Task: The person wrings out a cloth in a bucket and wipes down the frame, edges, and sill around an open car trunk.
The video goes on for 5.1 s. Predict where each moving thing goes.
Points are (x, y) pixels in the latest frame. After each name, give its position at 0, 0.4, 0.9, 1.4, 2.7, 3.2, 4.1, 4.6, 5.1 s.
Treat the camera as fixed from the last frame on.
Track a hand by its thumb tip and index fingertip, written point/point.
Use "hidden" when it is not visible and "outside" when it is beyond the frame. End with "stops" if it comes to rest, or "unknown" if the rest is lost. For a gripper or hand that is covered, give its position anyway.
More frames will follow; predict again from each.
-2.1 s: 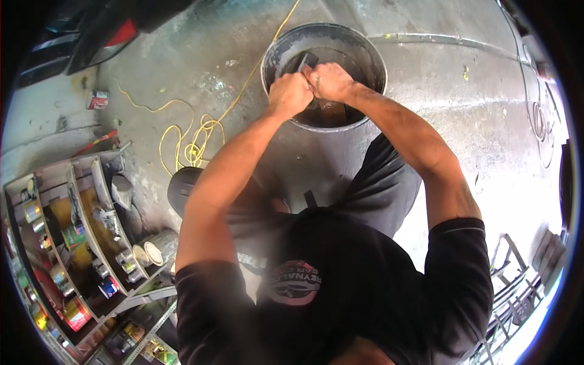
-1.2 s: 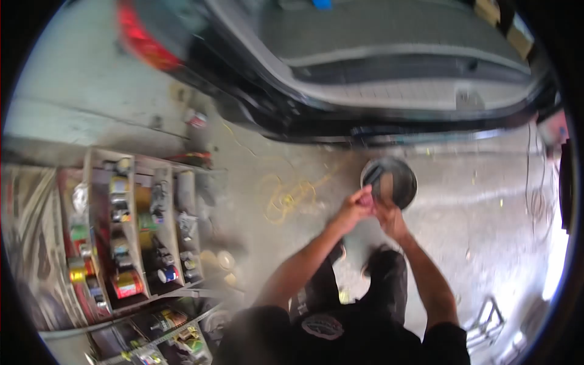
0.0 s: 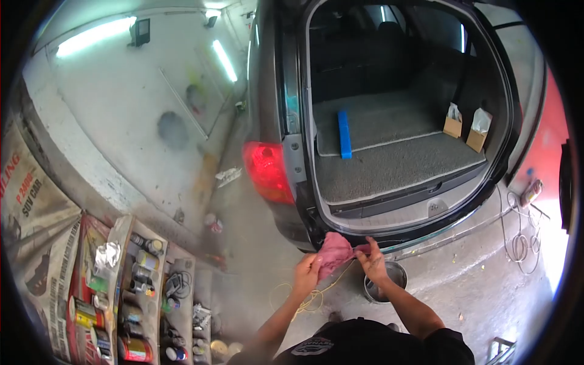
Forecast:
pink cleaning cloth: (335, 253) (311, 227) (316, 196) (271, 25) (298, 21) (300, 21) (311, 4) (306, 13) (305, 14)
left hand: (322, 260)/(323, 258) (310, 240)/(308, 226) (273, 175)/(270, 169) (250, 264)/(248, 262) (245, 322)/(252, 322) (240, 212)/(238, 209) (272, 5)/(268, 10) (278, 29)/(275, 27) (284, 33)/(281, 32)
right hand: (359, 254)/(363, 243) (320, 198)/(311, 194) (320, 181)/(317, 176) (265, 26)/(279, 16) (284, 8)/(287, 9) outside outside outside (301, 5)/(294, 3)

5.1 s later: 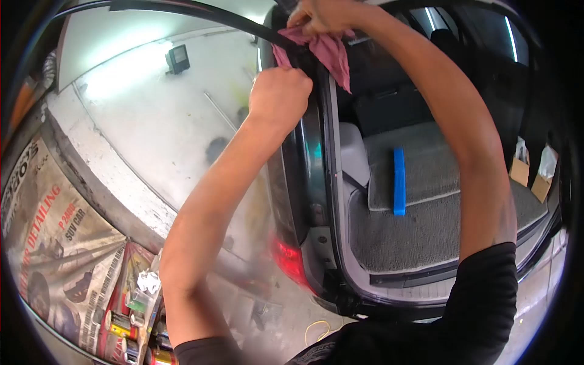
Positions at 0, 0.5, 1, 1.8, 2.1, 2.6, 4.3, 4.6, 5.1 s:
pink cleaning cloth: (323, 51) (294, 36) (300, 39) (298, 64) (299, 72) (327, 81) (313, 8) (283, 108) (332, 292)
left hand: (294, 90)/(291, 88) (285, 67)/(283, 67) (296, 81)/(296, 83) (302, 109)/(300, 110) (313, 123)/(309, 121) (327, 237)/(321, 228) (256, 289)/(255, 292) (238, 301)/(241, 306) (282, 287)/(282, 288)
right hand: (314, 37)/(304, 35) (286, 11)/(285, 8) (282, 19)/(277, 15) (291, 35)/(292, 29) (304, 51)/(308, 43) (310, 63)/(310, 54) outside (267, 115)/(265, 100) (323, 300)/(320, 294)

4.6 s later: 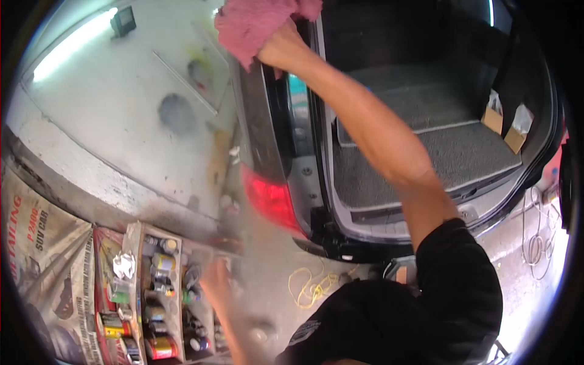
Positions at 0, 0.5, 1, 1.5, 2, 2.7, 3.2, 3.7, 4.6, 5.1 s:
pink cleaning cloth: (257, 22) (322, 234) (315, 231) (306, 227) (327, 228) (338, 235) (341, 240) (322, 237) (368, 242) (350, 228)
left hand: (221, 262)/(225, 268) (267, 236)/(268, 237) (271, 268)/(270, 273) (267, 275)/(266, 276) (272, 288)/(272, 288) (274, 287)/(273, 287) (269, 297)/(267, 299) (272, 298)/(270, 298) (262, 310)/(260, 310) (274, 308)/(273, 309)
right hand: (237, 30)/(235, 15) (314, 244)/(309, 237) (293, 44)/(284, 23) (314, 216)/(316, 208) (316, 242)/(317, 236) (323, 239)/(324, 232) (330, 249)/(330, 239) (311, 258)/(312, 249) (372, 248)/(375, 246) (348, 233)/(351, 222)

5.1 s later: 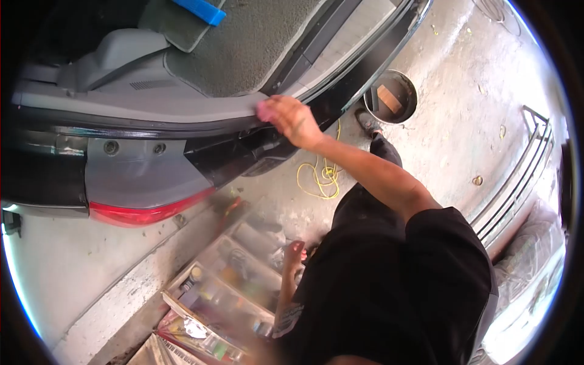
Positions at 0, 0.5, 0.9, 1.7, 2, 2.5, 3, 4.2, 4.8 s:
pink cleaning cloth: (266, 111) outside (303, 81) (228, 102) (292, 95) (276, 103) (343, 80) outside outside
left hand: (303, 241)/(304, 242) (299, 238)/(300, 238) (307, 240)/(307, 241) (308, 230)/(309, 232) (300, 220)/(301, 220) (314, 230)/(315, 228) (302, 234)/(302, 233) outside outside
right hand: (271, 119)/(261, 105) outside (293, 118)/(284, 106) (242, 117)/(232, 107) (318, 103)/(309, 100) (276, 125)/(264, 112) (340, 82)/(335, 79) (506, 105)/(501, 101) (514, 79)/(509, 76)

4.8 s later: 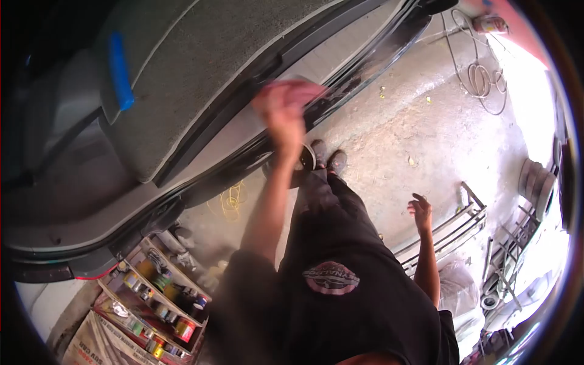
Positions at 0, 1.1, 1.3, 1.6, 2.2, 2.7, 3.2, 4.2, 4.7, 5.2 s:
pink cleaning cloth: (292, 94) outside outside (356, 42) (378, 28) (315, 84) (355, 154) (285, 104) (278, 99) (330, 92)
left hand: (302, 101)/(293, 86) (398, 3)/outside outside (350, 42)/(349, 30) (384, 31)/(380, 15) (320, 87)/(316, 77) (358, 156)/(359, 155) (288, 119)/(280, 115) (300, 87)/(292, 80) (347, 98)/(345, 91)
right hand: (414, 201)/(413, 194) (458, 184)/(455, 180) (481, 151)/(478, 148) (471, 128)/(466, 123) (466, 137)/(462, 134) (454, 117)/(449, 114) (418, 126)/(414, 123) (417, 95)/(412, 94) (436, 98)/(430, 96) (426, 98)/(419, 96)

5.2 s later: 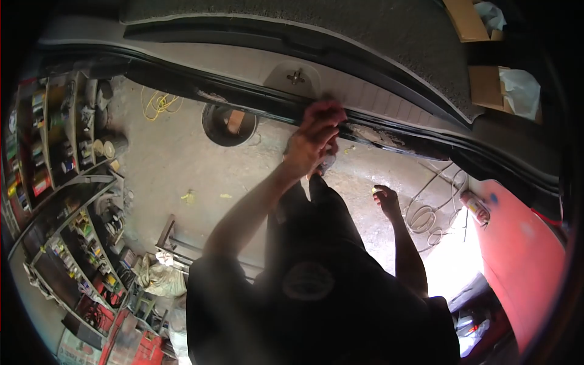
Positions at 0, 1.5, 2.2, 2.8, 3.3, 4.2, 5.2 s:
pink cleaning cloth: (325, 117) (244, 93) (311, 103) (389, 105) (282, 59) (483, 136) hidden
left hand: (330, 135)/(336, 130) (256, 98)/(250, 90) (298, 110)/(307, 101) (400, 128)/(408, 120) (279, 58)/(284, 52) (483, 138)/(486, 129) unknown
right hand: (377, 194)/(374, 187) (379, 211)/(378, 203) (377, 208)/(375, 201) (367, 231)/(366, 224) (398, 225)/(397, 219) (409, 239)/(408, 235) (410, 214)/(407, 211)

